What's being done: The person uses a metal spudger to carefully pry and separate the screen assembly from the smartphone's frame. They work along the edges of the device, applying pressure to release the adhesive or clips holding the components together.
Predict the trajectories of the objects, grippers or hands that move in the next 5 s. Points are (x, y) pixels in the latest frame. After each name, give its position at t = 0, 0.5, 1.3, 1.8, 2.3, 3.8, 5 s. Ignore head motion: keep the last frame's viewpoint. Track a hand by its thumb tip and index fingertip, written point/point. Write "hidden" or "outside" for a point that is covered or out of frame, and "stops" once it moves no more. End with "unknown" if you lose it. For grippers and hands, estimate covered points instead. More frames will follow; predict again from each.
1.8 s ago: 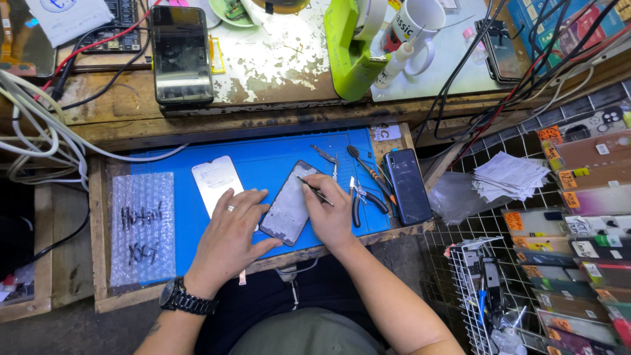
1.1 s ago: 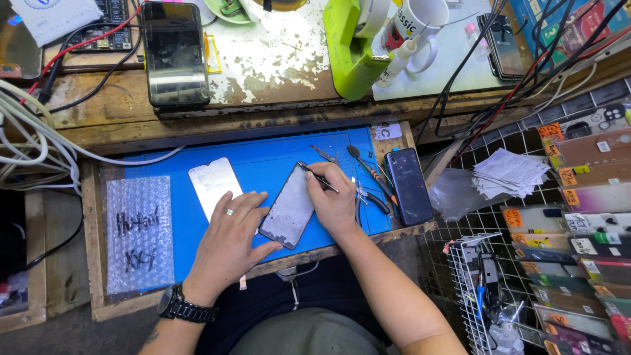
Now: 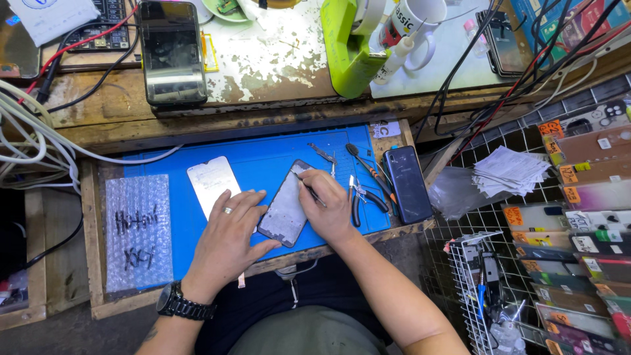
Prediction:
thin dark metal spudger: (311, 190) (314, 190) (312, 192) (310, 194) (324, 190) (315, 183) (313, 178)
right hand: (300, 185)/(304, 183) (304, 185)/(309, 182) (300, 186)/(305, 185) (299, 188)/(303, 187) (311, 182)/(318, 177) (305, 178)/(310, 175) (303, 173)/(308, 172)

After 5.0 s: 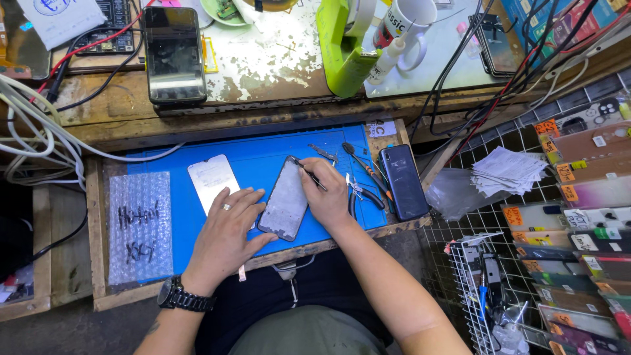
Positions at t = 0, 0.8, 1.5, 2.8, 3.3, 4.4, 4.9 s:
smartphone frame with grey inner plate: (287, 198) (288, 197) (287, 198) (284, 194) (281, 202) (263, 259) (261, 260)
thin dark metal spudger: (311, 176) (309, 175) (311, 175) (310, 170) (327, 176) (308, 235) (310, 227)
silver-backed screen panel with flex cable: (217, 191) (217, 191) (219, 189) (195, 198) stops
left hand: (275, 239)/(264, 206) (275, 238)/(265, 205) (275, 238)/(265, 205) (285, 235)/(264, 199) (275, 241)/(256, 205) (256, 303)/(219, 250) (254, 301)/(219, 255)
right hand: (301, 171)/(305, 169) (300, 170)/(305, 169) (300, 169)/(303, 167) (302, 166)/(305, 160) (315, 171)/(318, 165) (298, 233)/(296, 227) (297, 229)/(298, 223)

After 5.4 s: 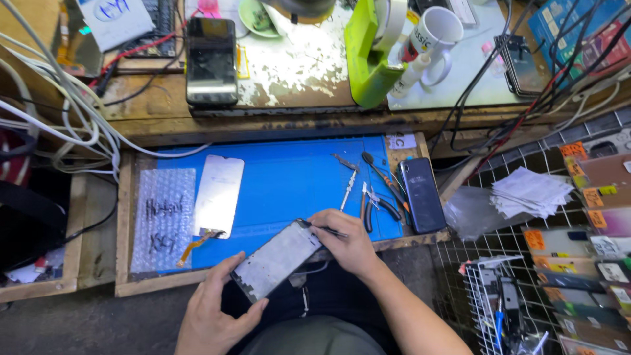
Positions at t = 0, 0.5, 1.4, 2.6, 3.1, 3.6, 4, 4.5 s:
left hand: (262, 304)/(237, 255) (261, 300)/(239, 257) (264, 300)/(243, 262) (269, 302)/(247, 258) (272, 299)/(244, 248) (263, 294)/(228, 242) (255, 295)/(219, 245) (258, 296)/(232, 246)

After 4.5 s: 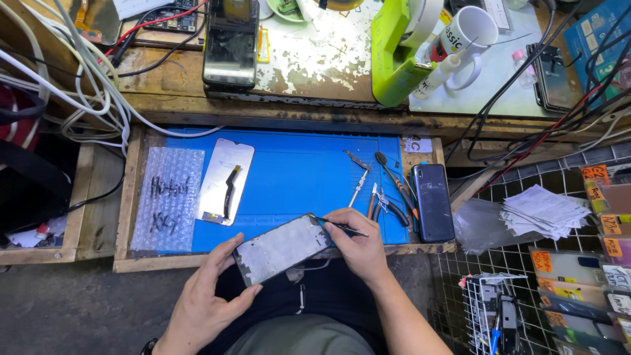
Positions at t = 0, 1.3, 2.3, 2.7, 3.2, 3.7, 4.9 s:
smartphone frame with grey inner plate: (283, 249) (280, 240) (280, 240) (280, 240) (280, 240) (281, 237) (294, 236)
thin dark metal spudger: (341, 227) (343, 230) (348, 229) (350, 221) (345, 225) (340, 225) (346, 275)
left hand: (258, 290)/(237, 237) outside/(301, 329) outside/(284, 310) (270, 345)/(275, 316) (250, 301)/(242, 284) (255, 272)/(244, 244) (306, 296)/(305, 283)
right hand: (328, 226)/(327, 223) (331, 228)/(333, 221) (331, 228)/(334, 219) (334, 220)/(334, 215) (330, 220)/(331, 217) (329, 220)/(331, 216) (324, 280)/(326, 277)

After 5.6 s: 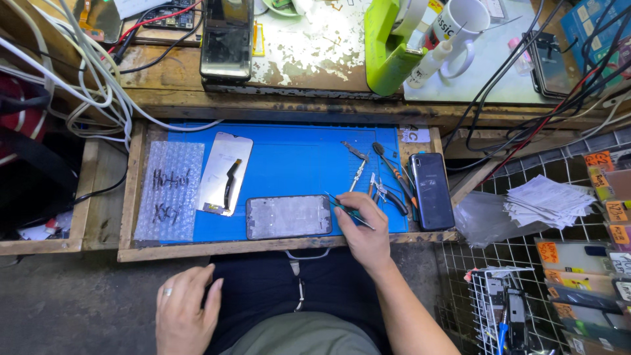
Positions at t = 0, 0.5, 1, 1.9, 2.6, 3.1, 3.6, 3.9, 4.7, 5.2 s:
thin dark metal spudger: (352, 213) (354, 214) (353, 215) (353, 215) (353, 213) (352, 214) (350, 218) (345, 223) (345, 213) (310, 212)
left hand: (219, 282)/(210, 266) (263, 204)/(262, 200) (273, 200)/(272, 204) (295, 194)/(296, 196) (311, 195)/(310, 195) (272, 214)/(262, 207) (267, 238)/(266, 222) stops
right hand: (338, 209)/(342, 202) (340, 210)/(345, 203) (339, 210)/(346, 203) (339, 211)/(345, 204) (341, 210)/(346, 203) (340, 210)/(344, 204) (339, 213)/(342, 208) (335, 212)/(338, 208) (334, 210)/(335, 204) (297, 211)/(298, 205)

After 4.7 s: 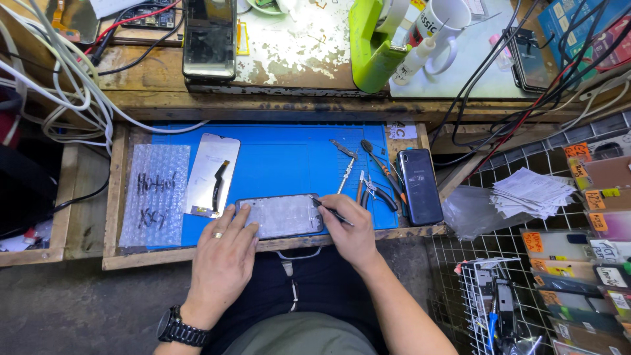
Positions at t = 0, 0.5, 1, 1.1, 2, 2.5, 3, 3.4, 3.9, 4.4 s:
thin dark metal spudger: (334, 212) (299, 212) (296, 209) (296, 210) (297, 207) (294, 209) stops
right hand: (322, 209)/(324, 204) (285, 212)/(286, 206) (284, 210)/(284, 205) (284, 210)/(284, 205) (284, 208)/(283, 203) (281, 209)/(280, 204) (279, 206)/(279, 201) stops

